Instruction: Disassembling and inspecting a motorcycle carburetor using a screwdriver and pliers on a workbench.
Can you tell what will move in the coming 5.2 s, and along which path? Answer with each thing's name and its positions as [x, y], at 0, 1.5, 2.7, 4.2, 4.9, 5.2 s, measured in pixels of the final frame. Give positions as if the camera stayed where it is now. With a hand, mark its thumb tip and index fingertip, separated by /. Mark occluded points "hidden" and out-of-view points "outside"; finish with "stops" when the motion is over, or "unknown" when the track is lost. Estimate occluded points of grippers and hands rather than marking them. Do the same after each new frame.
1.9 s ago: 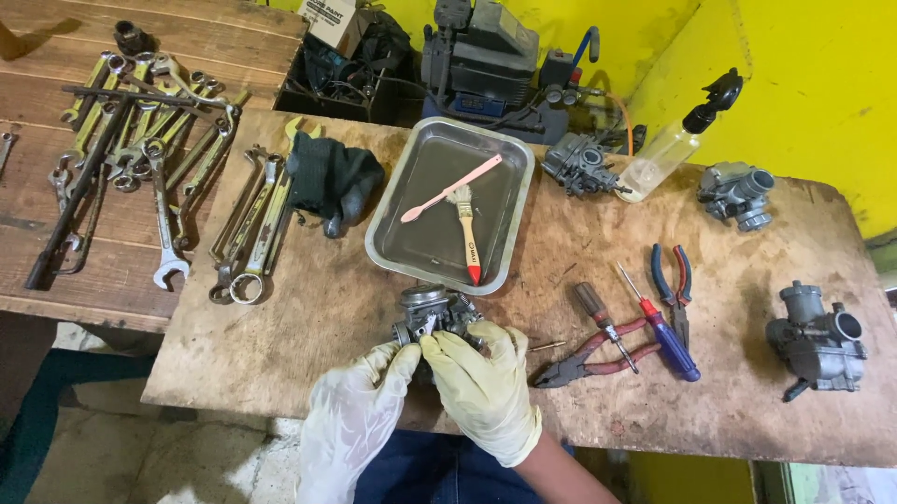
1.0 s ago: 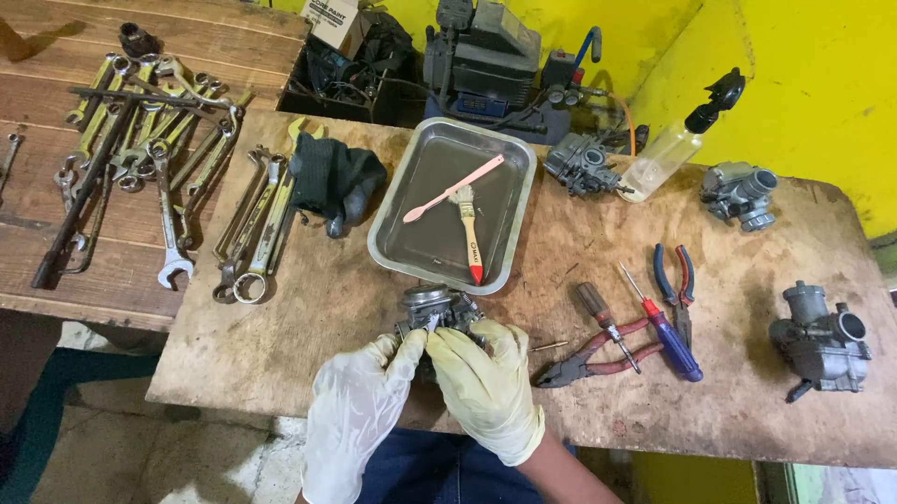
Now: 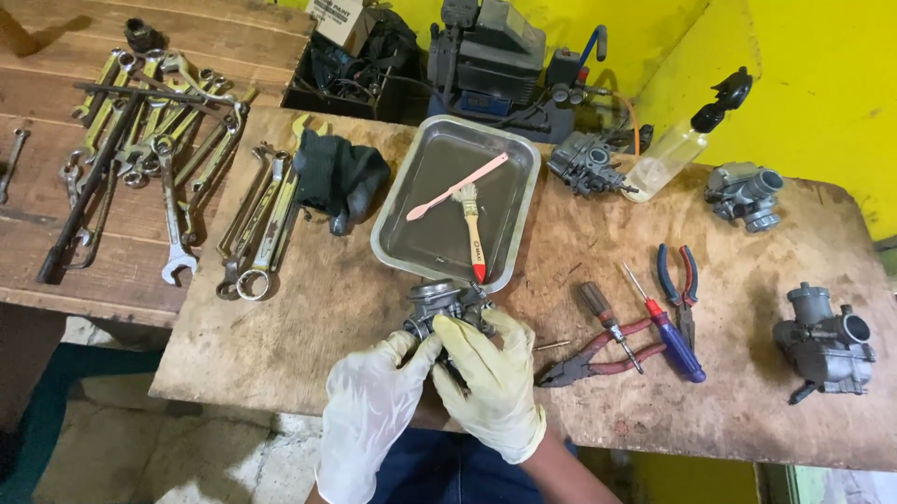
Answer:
left hand: [432, 354]/[430, 351] [433, 349]/[426, 355] [441, 356]/[430, 351] [447, 366]/[431, 344] [445, 355]/[430, 350] [444, 354]/[432, 347]
right hand: [444, 353]/[438, 323] [457, 327]/[438, 302] [437, 325]/[437, 306] [441, 325]/[425, 311] [441, 319]/[437, 311] [445, 314]/[435, 302]

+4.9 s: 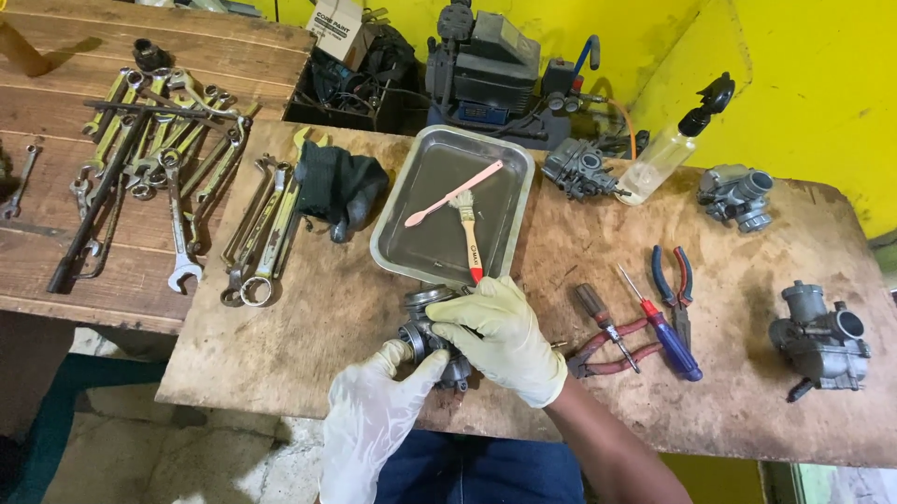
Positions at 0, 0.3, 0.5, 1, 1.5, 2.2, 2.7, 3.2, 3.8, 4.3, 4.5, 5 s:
right hand: [437, 323]/[432, 315] [440, 318]/[430, 306] [443, 320]/[431, 311] [453, 336]/[434, 314] [450, 343]/[436, 313] [438, 347]/[435, 313] [451, 320]/[437, 291] [452, 311]/[442, 297] [452, 314]/[444, 297] [452, 310]/[434, 302] stops

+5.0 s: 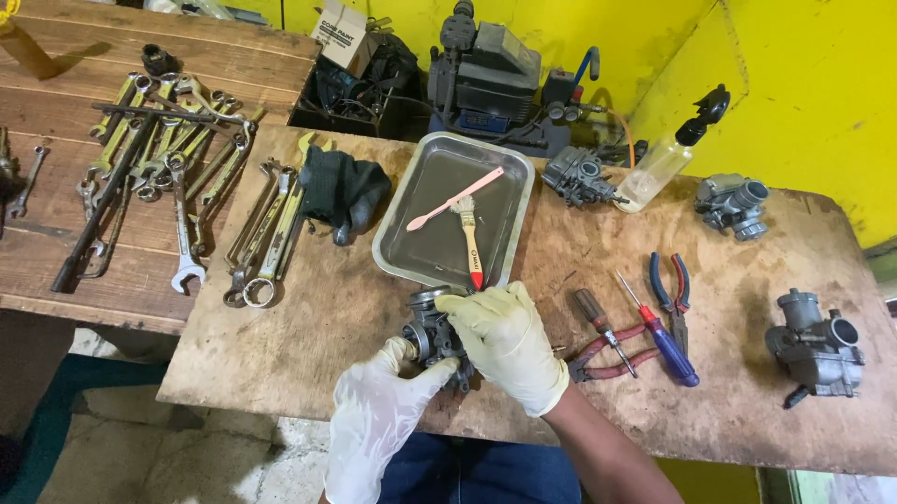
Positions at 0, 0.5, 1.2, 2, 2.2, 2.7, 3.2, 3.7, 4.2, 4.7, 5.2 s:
left hand: [452, 361]/[432, 355] [452, 357]/[432, 354] [448, 352]/[431, 355] stops
right hand: [459, 310]/[439, 304] [461, 311]/[438, 302] [461, 313]/[443, 291] [448, 318]/[441, 298] [450, 320]/[444, 294] [473, 310]/[459, 292] [589, 260]/[577, 253] [520, 238]/[519, 250] [495, 229]/[490, 229] [491, 233]/[485, 234] [494, 258]/[481, 247]

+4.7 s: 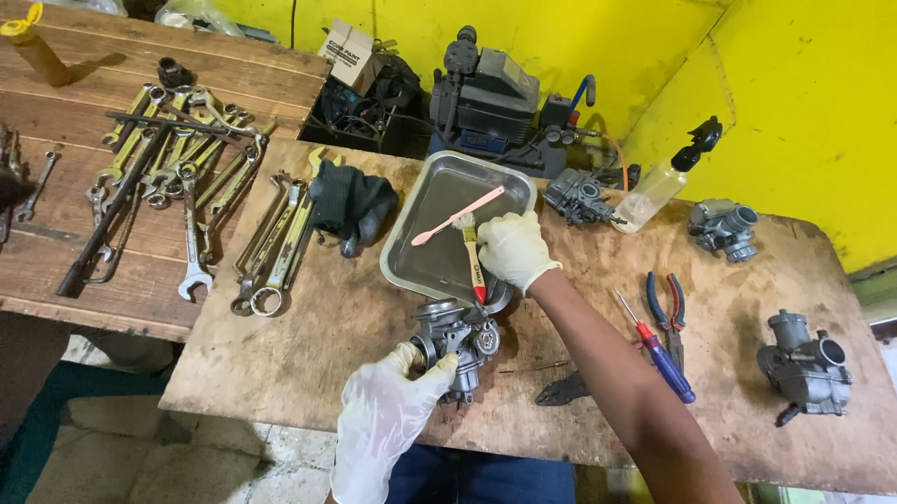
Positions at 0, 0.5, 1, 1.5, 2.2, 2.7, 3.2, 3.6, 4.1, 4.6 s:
right hand: [495, 249]/[489, 250] [502, 272]/[490, 261] [472, 343]/[471, 342] [462, 336]/[459, 337] [466, 338]/[452, 335] [474, 331]/[459, 328] [460, 333]/[459, 332] stops

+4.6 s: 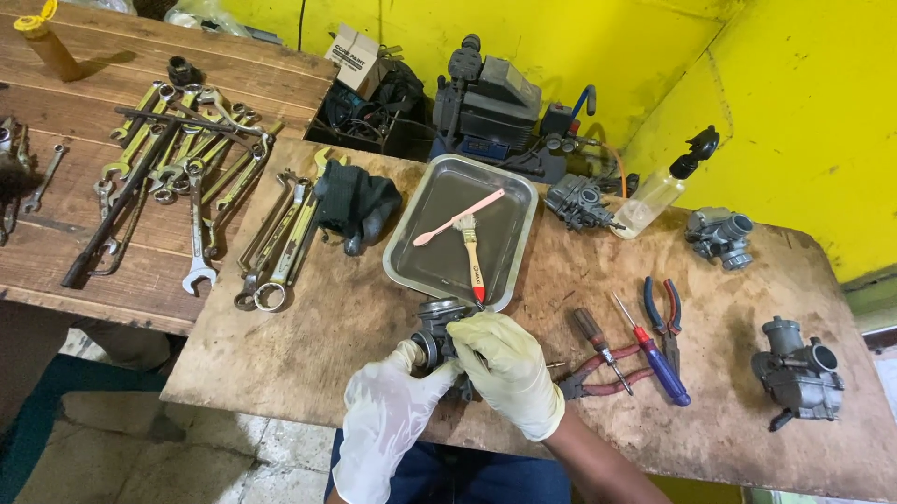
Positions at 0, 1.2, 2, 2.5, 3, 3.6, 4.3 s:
brown-handled screwdriver: [598, 343] [598, 343] [598, 343] [598, 343] [602, 326] [608, 300] [513, 326]
left hand: [459, 363]/[443, 351] [448, 351]/[435, 367] [456, 352]/[433, 354] [453, 344]/[432, 363] stops
right hand: [457, 334]/[452, 329] [483, 333]/[451, 332] [482, 339]/[451, 331] [476, 341]/[452, 330] [547, 310]/[548, 280] [613, 302]/[604, 270] [527, 339]/[554, 318]

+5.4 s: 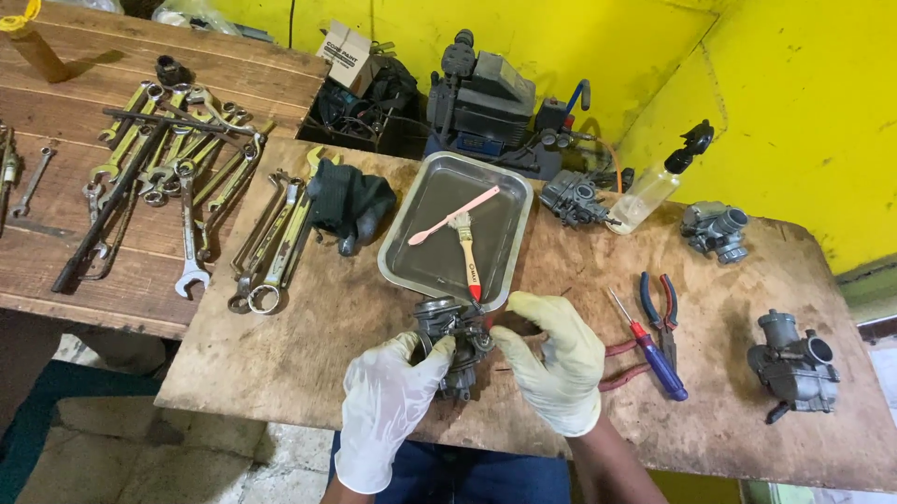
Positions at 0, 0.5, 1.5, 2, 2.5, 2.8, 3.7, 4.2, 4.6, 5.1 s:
brown-handled screwdriver: [505, 323] [504, 330] [504, 318] [499, 320] [495, 315] [497, 312] [489, 331] [484, 329] [489, 321] [491, 321]
right hand: [496, 332]/[516, 304] [500, 352]/[502, 310] [504, 338]/[511, 295] [500, 338]/[496, 295] [496, 329]/[505, 278] [504, 319]/[517, 285] [494, 344]/[507, 315] [485, 343]/[500, 315] [499, 335]/[512, 301] [512, 327]/[518, 295]

